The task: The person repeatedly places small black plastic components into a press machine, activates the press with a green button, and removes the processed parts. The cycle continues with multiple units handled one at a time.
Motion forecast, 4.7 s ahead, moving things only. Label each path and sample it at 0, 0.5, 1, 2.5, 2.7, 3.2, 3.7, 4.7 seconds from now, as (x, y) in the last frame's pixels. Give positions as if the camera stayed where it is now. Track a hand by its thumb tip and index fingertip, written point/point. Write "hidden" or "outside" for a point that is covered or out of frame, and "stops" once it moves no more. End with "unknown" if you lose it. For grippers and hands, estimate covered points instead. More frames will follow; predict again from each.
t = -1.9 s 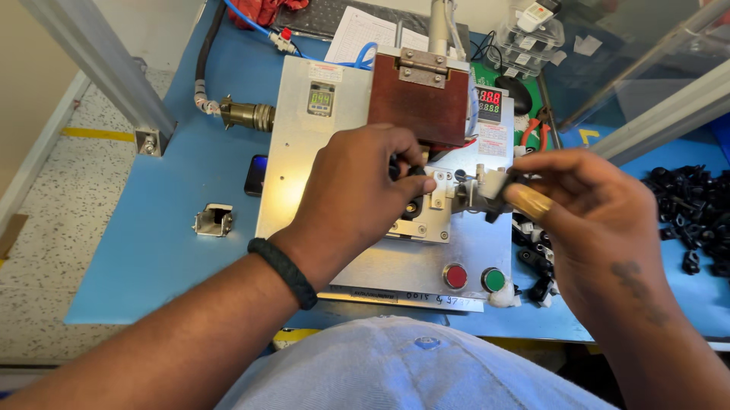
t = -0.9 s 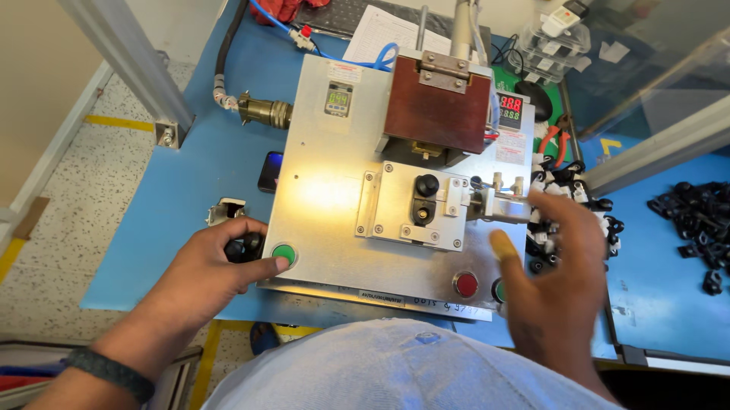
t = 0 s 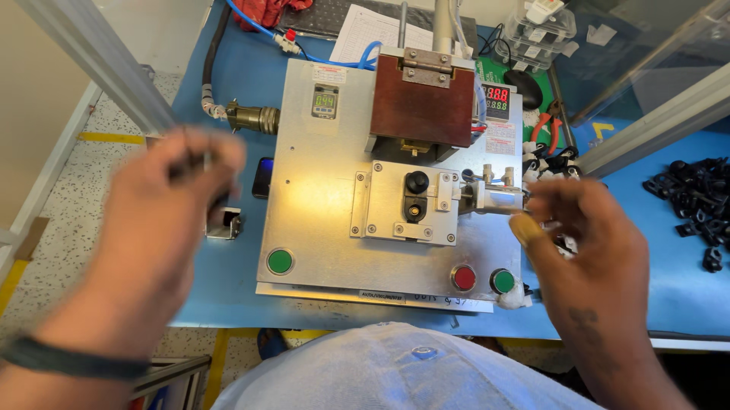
black plastic component: (217, 199) hidden hidden (249, 253) (247, 251) (247, 239) hidden hidden
black plastic component: (415, 196) (412, 196) (412, 195) (430, 200) (430, 200) (430, 200) (421, 194) (235, 249)
black plastic component: hidden hidden hidden hidden hidden (544, 289) (545, 209) (433, 204)
left hand: (244, 157)/(243, 149) (322, 7)/outside outside (294, 264)/(274, 253) (293, 264)/(274, 253) (285, 244)/(282, 236) (444, 195)/(430, 165) (279, 259)/(267, 248)
right hand: (509, 225)/(524, 195) (414, 185)/(406, 168) (425, 183)/(407, 163) (501, 286)/(503, 274) (502, 285)/(496, 268) (560, 300)/(542, 281) (572, 216)/(564, 192) (400, 193)/(417, 166)

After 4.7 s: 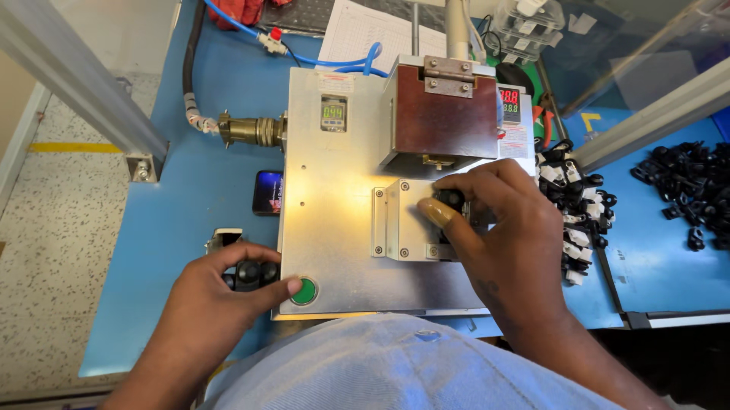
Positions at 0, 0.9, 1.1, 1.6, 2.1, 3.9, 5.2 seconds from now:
black plastic component: (452, 212) (436, 210) (435, 209) (433, 209) (433, 209) (431, 203) (416, 209)
left hand: (305, 281)/(288, 269) (315, 282)/(285, 268) (312, 281)/(283, 273) (310, 281)/(286, 266) (308, 280)/(284, 271) (34, 346)/outside (313, 278)/(288, 266)
right hand: (432, 209)/(447, 181) (441, 236)/(453, 197) (441, 236)/(449, 196) (456, 240)/(463, 196) (517, 279)/(519, 271) (450, 198)/(437, 181) (515, 286)/(522, 280)

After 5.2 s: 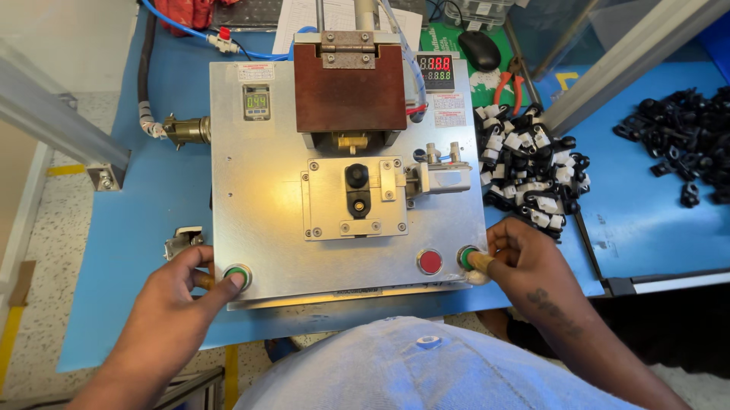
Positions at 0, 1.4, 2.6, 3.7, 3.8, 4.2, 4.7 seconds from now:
black plastic component: (358, 190) (176, 212) (201, 277) (211, 280) stops
left hand: (247, 272)/(229, 263) (150, 195)/(142, 194) (237, 278)/(231, 275) (238, 304)/(222, 268) (238, 304)/(223, 266) (236, 304)/(220, 266) (234, 295)/(218, 270)
right hand: (470, 260)/(480, 252) (340, 196)/(329, 166) (462, 252)/(477, 235) (343, 181)/(338, 168) (339, 179)/(331, 166) (342, 175)/(331, 165) (349, 184)/(353, 165)

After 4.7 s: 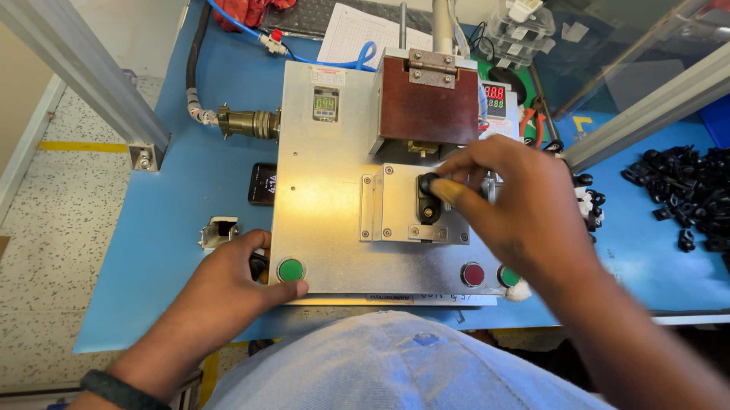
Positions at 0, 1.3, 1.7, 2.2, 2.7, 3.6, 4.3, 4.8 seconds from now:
black plastic component: (258, 265) (260, 261) (262, 260) (261, 260) (382, 194) (215, 258) (245, 263) (242, 265)
black plastic component: (429, 198) (433, 201) (433, 201) (433, 201) (433, 201) (238, 251) (259, 259) (256, 259)
black plastic component: hidden hidden hidden hidden (511, 289) (427, 200) (435, 203) (435, 203)
left hand: (307, 281)/(285, 256) (303, 266)/(296, 261) (305, 263)/(297, 259) (303, 265)/(285, 256) (426, 208)/(404, 180) (270, 250)/(252, 239) (299, 276)/(282, 265) (297, 267)/(283, 260)
right hand: (447, 192)/(452, 175) (506, 274)/(510, 272) (504, 272)/(508, 272) (514, 274)/(511, 273) (512, 281)/(527, 284) (429, 192)/(426, 169) (518, 285)/(519, 278) (519, 271)/(521, 253)

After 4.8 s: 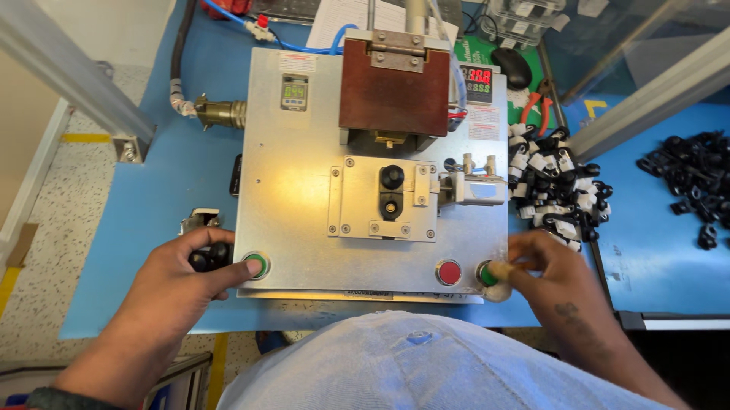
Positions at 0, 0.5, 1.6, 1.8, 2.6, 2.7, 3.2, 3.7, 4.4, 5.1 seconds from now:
black plastic component: (200, 261) (153, 277) (198, 252) (201, 255) (202, 260) (204, 260) hidden hidden hidden hidden
black plastic component: (219, 254) (192, 262) (229, 246) (226, 249) (222, 253) (222, 252) (225, 204) (202, 230) (176, 260) (203, 246)
black plastic component: (391, 192) (386, 187) (396, 184) (392, 185) (392, 190) (392, 190) (392, 190) (391, 185) (200, 251) (219, 248)
black plastic component: hidden hidden hidden hidden hidden hidden (531, 204) (537, 157) (406, 194) (390, 192)
left hand: (258, 262)/(246, 255) (204, 255)/(204, 247) (253, 262)/(251, 247) (262, 263)/(254, 255) (262, 267)/(246, 258) (261, 265)/(245, 258) (276, 207)/(262, 208) (406, 177)/(396, 153) (225, 256)/(218, 246) (257, 259)/(236, 247)
right hand: (498, 263)/(502, 243) (391, 176)/(376, 151) (399, 170)/(392, 156) (394, 176)/(393, 157) (487, 271)/(492, 268) (485, 270)/(494, 268) (530, 213)/(535, 198) (549, 160)/(548, 135) (379, 239)/(374, 195) (486, 272)/(497, 267)

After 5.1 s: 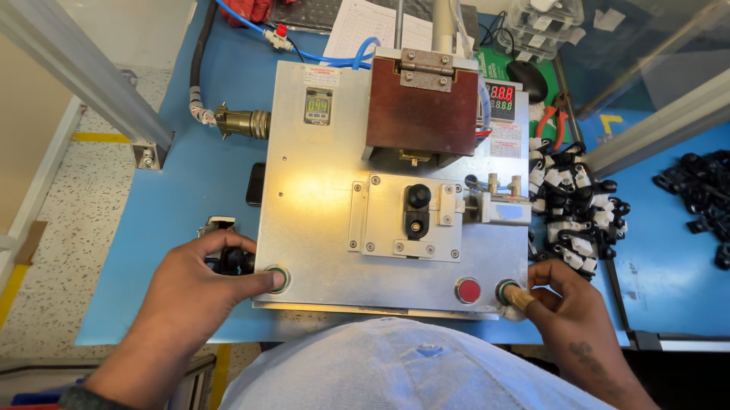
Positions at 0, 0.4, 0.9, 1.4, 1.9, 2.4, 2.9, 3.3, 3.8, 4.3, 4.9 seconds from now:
black plastic component: (228, 261) (190, 268) hidden hidden hidden hidden hidden hidden hidden hidden hidden
black plastic component: (244, 263) (219, 265) hidden hidden hidden hidden hidden hidden hidden hidden hidden
black plastic component: (416, 211) (416, 211) (407, 202) (444, 211) (426, 210) (415, 211) (415, 211) (415, 211) (413, 205) (234, 203) (234, 275)
black plastic component: hidden hidden hidden hidden hidden hidden hidden (528, 240) (557, 203) (411, 209) (408, 213)
left hand: (283, 276)/(261, 262) (249, 269)/(237, 256) unknown
right hand: (509, 292)/(519, 287) (517, 259)/(535, 232) (415, 204)/(410, 177) (444, 201)/(441, 182) (423, 201)/(431, 189) (506, 283)/(512, 275) (506, 285)/(511, 277) (541, 242)/(536, 227) (583, 215)/(575, 194) (397, 211)/(402, 187) (441, 239)/(458, 192)

